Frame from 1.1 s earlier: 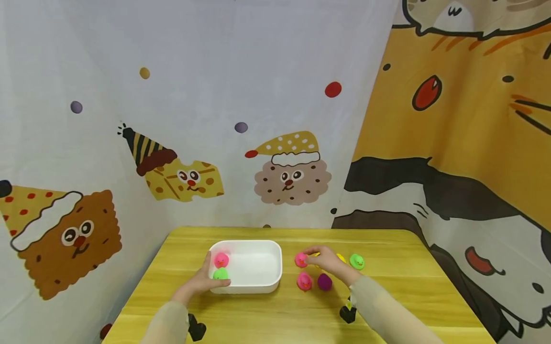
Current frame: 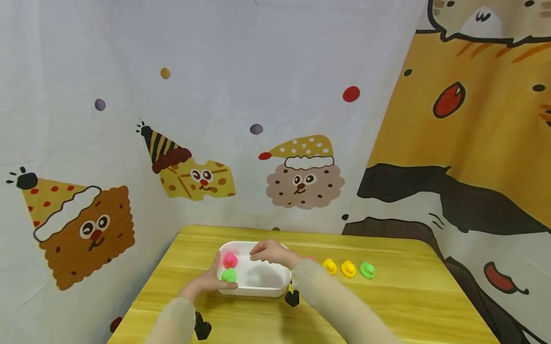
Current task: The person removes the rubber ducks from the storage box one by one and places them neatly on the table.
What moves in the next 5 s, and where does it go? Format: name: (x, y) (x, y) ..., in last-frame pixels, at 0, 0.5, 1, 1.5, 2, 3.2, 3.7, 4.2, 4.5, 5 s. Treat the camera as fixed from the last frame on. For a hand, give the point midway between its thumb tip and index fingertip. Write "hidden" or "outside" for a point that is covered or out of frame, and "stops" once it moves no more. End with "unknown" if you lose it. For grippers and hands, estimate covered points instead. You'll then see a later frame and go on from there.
green rubber duck: (229, 275) (229, 275) (229, 275) (227, 275) (235, 279) (246, 277) (252, 270) (256, 268) (262, 266) (276, 258)
right hand: (251, 258) (235, 267) (227, 275) (226, 278) (235, 281) (244, 278) (251, 272) (256, 269) (260, 268) (275, 260)

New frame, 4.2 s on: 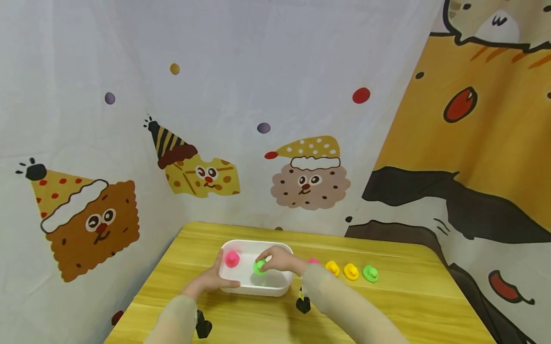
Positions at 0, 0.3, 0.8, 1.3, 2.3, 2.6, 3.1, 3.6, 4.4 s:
green rubber duck: (259, 268) (265, 266) (279, 258) (296, 256) (329, 267) (339, 272) (350, 280) (356, 289) (358, 293)
right hand: (259, 269) (263, 268) (278, 260) (295, 256) (331, 268) (340, 272) (352, 281) (358, 289) (360, 294)

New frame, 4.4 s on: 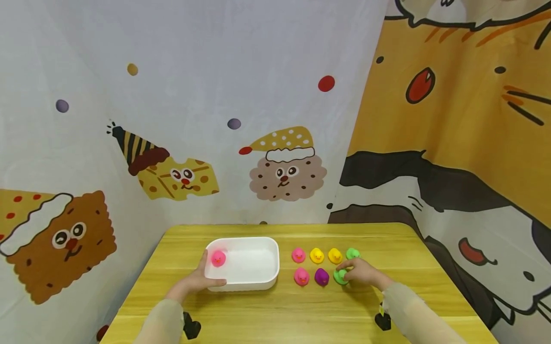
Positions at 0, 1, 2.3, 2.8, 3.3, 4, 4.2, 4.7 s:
right hand: (343, 277) (308, 250) (236, 249) (222, 256) (217, 257) (219, 262) (220, 264) (224, 262)

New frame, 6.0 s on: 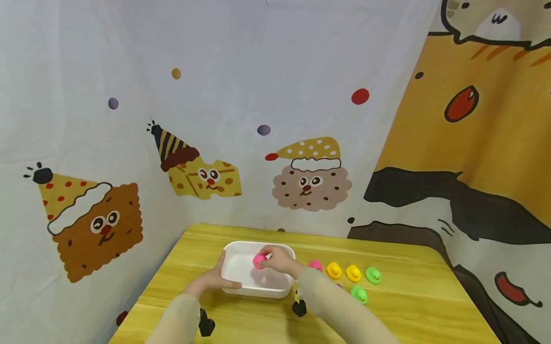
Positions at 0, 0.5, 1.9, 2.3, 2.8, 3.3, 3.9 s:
pink rubber duck: (259, 261) (270, 260) (337, 250) (354, 257) (373, 271) (380, 281) (377, 293)
right hand: (258, 264) (269, 263) (340, 251) (356, 258) (375, 271) (383, 283) (380, 293)

